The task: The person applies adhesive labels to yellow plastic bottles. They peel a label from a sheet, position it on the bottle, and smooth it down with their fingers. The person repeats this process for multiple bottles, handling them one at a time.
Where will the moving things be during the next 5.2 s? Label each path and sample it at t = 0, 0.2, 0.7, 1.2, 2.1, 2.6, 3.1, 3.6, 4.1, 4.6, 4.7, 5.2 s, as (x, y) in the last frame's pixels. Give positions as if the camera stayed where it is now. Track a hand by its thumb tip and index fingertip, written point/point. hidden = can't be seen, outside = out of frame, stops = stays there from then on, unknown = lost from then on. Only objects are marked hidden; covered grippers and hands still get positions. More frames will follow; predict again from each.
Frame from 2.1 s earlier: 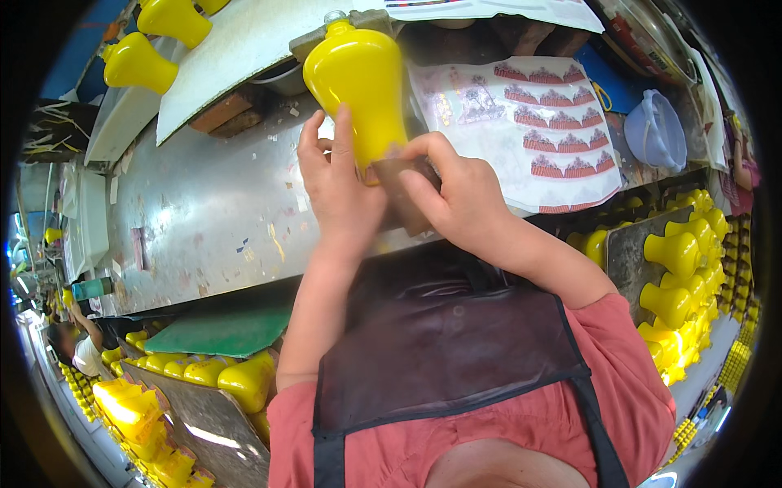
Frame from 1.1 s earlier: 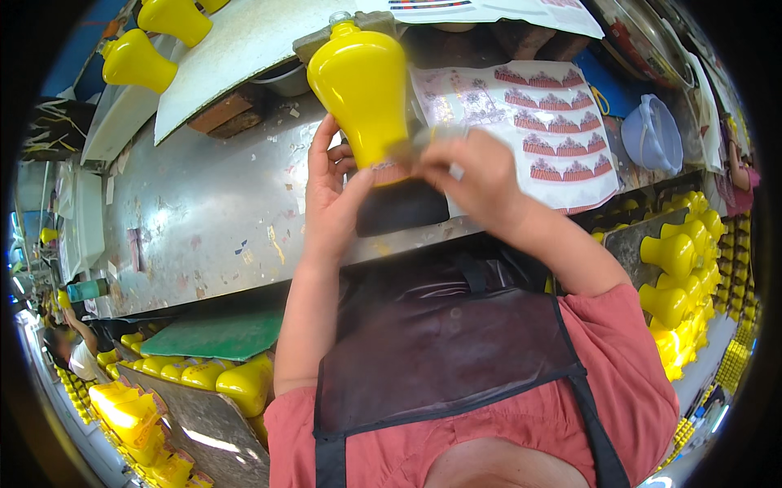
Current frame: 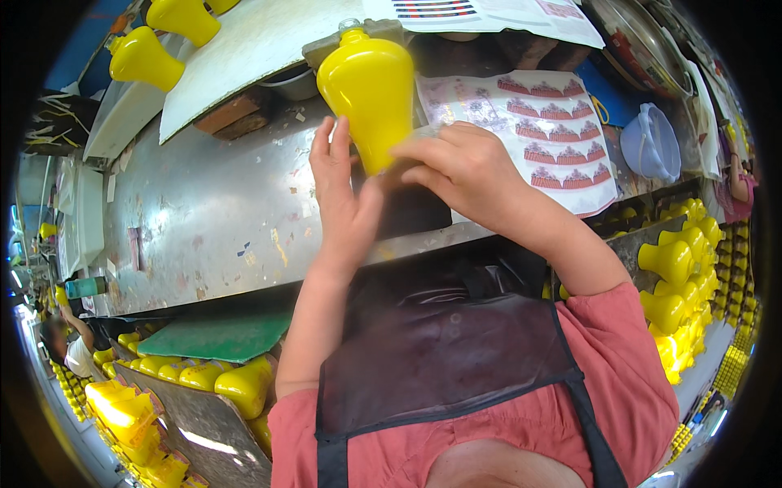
yellow vase-shaped bottle: (371, 100) (373, 100) (370, 102) (355, 99) (349, 96) (365, 103) (375, 109) stops
flat brown scraper: (398, 173) (416, 153) (401, 206) (400, 152) (390, 147) (412, 158) (411, 122) (406, 149) (392, 150) (389, 133) (389, 130) (414, 155)
left hand: (369, 179)/(344, 119) (385, 180)/(363, 111) (391, 182)/(339, 119) (351, 183)/(320, 126) (307, 186)/(333, 132) (383, 181)/(332, 134) (398, 184)/(353, 133) (369, 102)/(324, 83) (363, 105)/(324, 82) (352, 113)/(320, 87) (350, 113)/(323, 84) (292, 97)/(305, 85)
right hand: (413, 176)/(405, 166) (438, 158)/(432, 146) (418, 189)/(412, 184) (420, 157)/(418, 137) (409, 167)/(411, 147) (425, 181)/(427, 166) (423, 131)/(425, 106) (418, 151)/(416, 135) (406, 146)/(401, 124) (391, 192)/(370, 185) (397, 144)/(400, 122) (432, 165)/(423, 155)

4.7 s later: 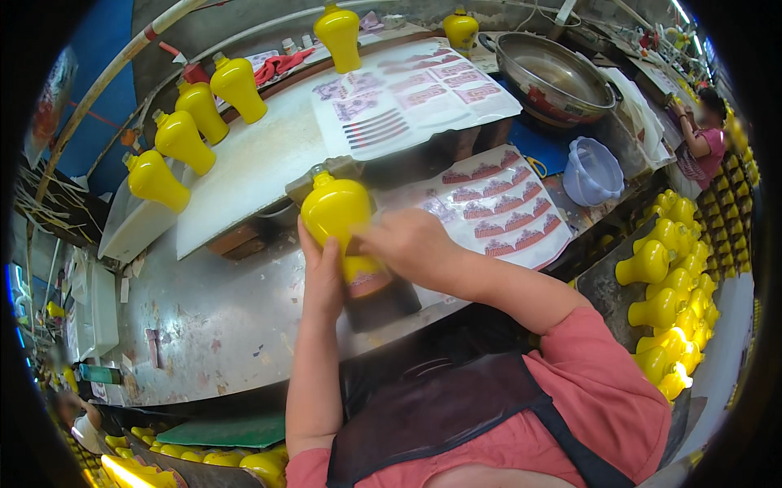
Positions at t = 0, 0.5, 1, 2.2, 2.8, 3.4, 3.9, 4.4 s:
flat brown scraper: (357, 245) (379, 261) (385, 281) hidden (467, 198) (499, 232) (468, 250) (457, 240)
translucent floral decal: (431, 205) (431, 205) (431, 205) (431, 205) (431, 205) (431, 205) (431, 205) (420, 217)
left hand: (329, 235)/(305, 211) (284, 228)/(291, 214) (306, 225)/(331, 215) (341, 230)/(309, 219) (329, 237)/(304, 214) (326, 241)/(317, 221) (333, 239)/(320, 220) (366, 253)/(319, 221)
right hand: (365, 255)/(363, 238) (394, 265)/(384, 260) (393, 290)/(382, 282) (375, 320)/(372, 314) (446, 161)/(452, 169) (472, 199)/(470, 196) (447, 216)/(444, 207) (440, 204)/(442, 201)

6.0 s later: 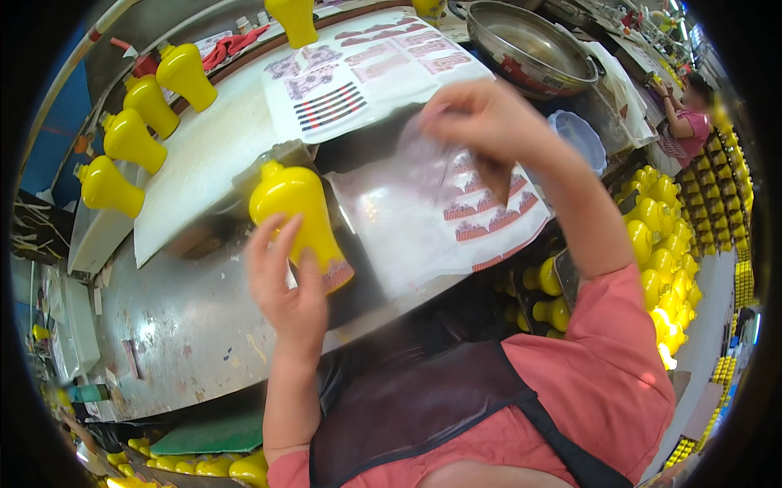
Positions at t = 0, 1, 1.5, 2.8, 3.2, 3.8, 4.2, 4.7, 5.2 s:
flat brown scraper: (494, 173) (543, 53) (379, 215) (388, 260) (386, 266) (383, 272) stops
translucent floral decal: (426, 156) (494, 42) (304, 239) (294, 218) (297, 221) stops
left hand: (311, 249)/(294, 209) (303, 240)/(260, 209) (285, 239)/(256, 214) (296, 245)/(263, 214) (309, 253)/(263, 211) (303, 245)/(252, 216) (311, 244)/(277, 199) stops
right hand: (440, 128)/(433, 125) (512, 19)/(497, 9) (321, 198)/(306, 193) (331, 227)/(332, 184) (329, 236)/(329, 180) (324, 243)/(331, 175) (333, 238)/(335, 180) stops

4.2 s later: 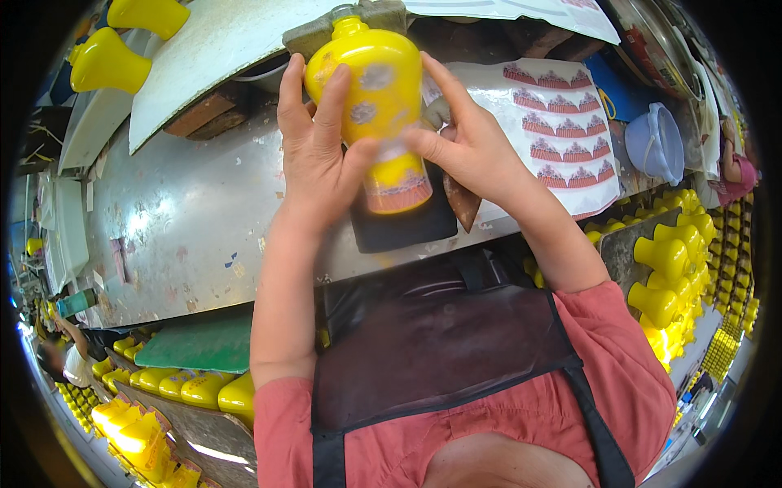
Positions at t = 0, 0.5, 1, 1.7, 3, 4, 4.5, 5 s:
flat brown scraper: (461, 200) (465, 201) (464, 198) (481, 181) (441, 155) (448, 144) (373, 62) (338, 20)
translucent floral decal: (373, 106) (374, 109) (374, 109) (372, 107) (388, 118) (393, 108) (400, 114) (401, 110)
left hand: (380, 138)/(347, 67) (383, 143)/(351, 71) (383, 143)/(353, 71) (326, 137)/(299, 67) (396, 143)/(311, 79) (405, 133)/(324, 79) (403, 132)/(324, 77) (402, 131)/(314, 74)
right hand: (408, 136)/(422, 66) (407, 146)/(425, 67) (408, 143)/(424, 61) (434, 97)/(432, 54) (369, 85)/(387, 31) (395, 96)/(364, 64) (366, 58)/(355, 37) (376, 25)/(345, 12)

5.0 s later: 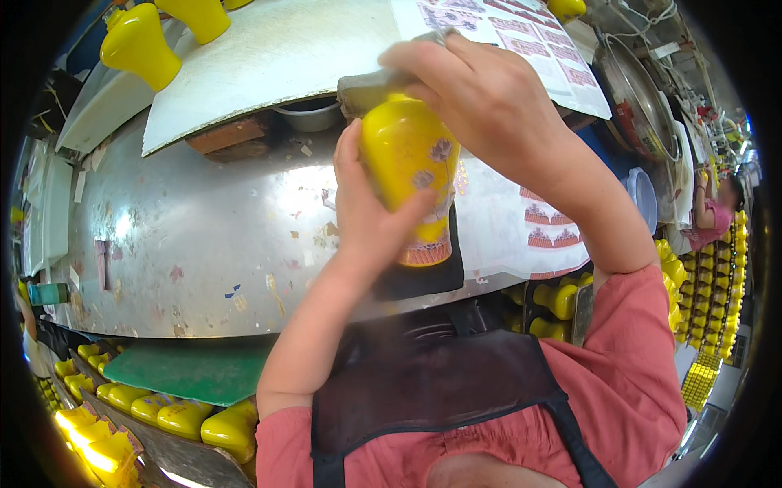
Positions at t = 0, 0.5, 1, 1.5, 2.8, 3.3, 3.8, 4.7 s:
flat brown scraper: (403, 83) (449, 132) (481, 156) (469, 129) (470, 240) (466, 236) (467, 137) (422, 203)
translucent floral decal: (429, 172) (406, 170) (400, 171) (392, 168) (401, 164) (403, 164) (407, 164) (445, 158)
left hand: (426, 191)/(354, 123) (380, 137)/(356, 109) (395, 175)/(343, 121) (425, 196)/(334, 125) (381, 195)/(343, 145) (385, 201)/(343, 146) (362, 142)/(362, 115) (359, 144)/(366, 114)
right hand: (432, 95)/(414, 78) (469, 148)/(465, 133) (470, 164)/(483, 143) (464, 138)/(478, 110) (431, 197)/(433, 142) (438, 189)/(441, 130) (470, 142)/(480, 117) (433, 261)/(410, 249)

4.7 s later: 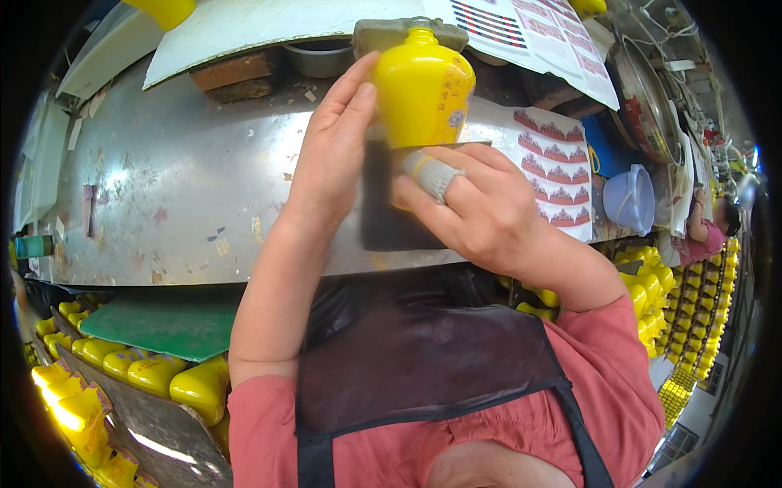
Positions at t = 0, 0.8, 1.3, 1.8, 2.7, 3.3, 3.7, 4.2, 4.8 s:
flat brown scraper: (428, 149) (432, 62) (439, 72) (440, 54) (477, 116) (454, 79) (429, 41) (420, 35) (467, 53)
translucent floral decal: (455, 107) (437, 121) (421, 120) (421, 117) (401, 117) (415, 119) (432, 118) (441, 118) (419, 119)
left hand: (370, 80)/(379, 58) (435, 108)/(374, 61) (403, 53)/(390, 53) (386, 56)/(389, 45) (375, 75)/(362, 49) (436, 127)/(367, 51) (447, 128)/(374, 49) (443, 104)/(376, 45) (376, 49)/(391, 48)
right hand: (433, 211)/(410, 193) (451, 57)/(447, 36) (472, 93)/(460, 75) (454, 62)/(455, 40) (466, 138)/(478, 120) (464, 76)/(469, 46) (440, 33)/(437, 18) (426, 29)/(435, 20) (476, 54)/(481, 33)

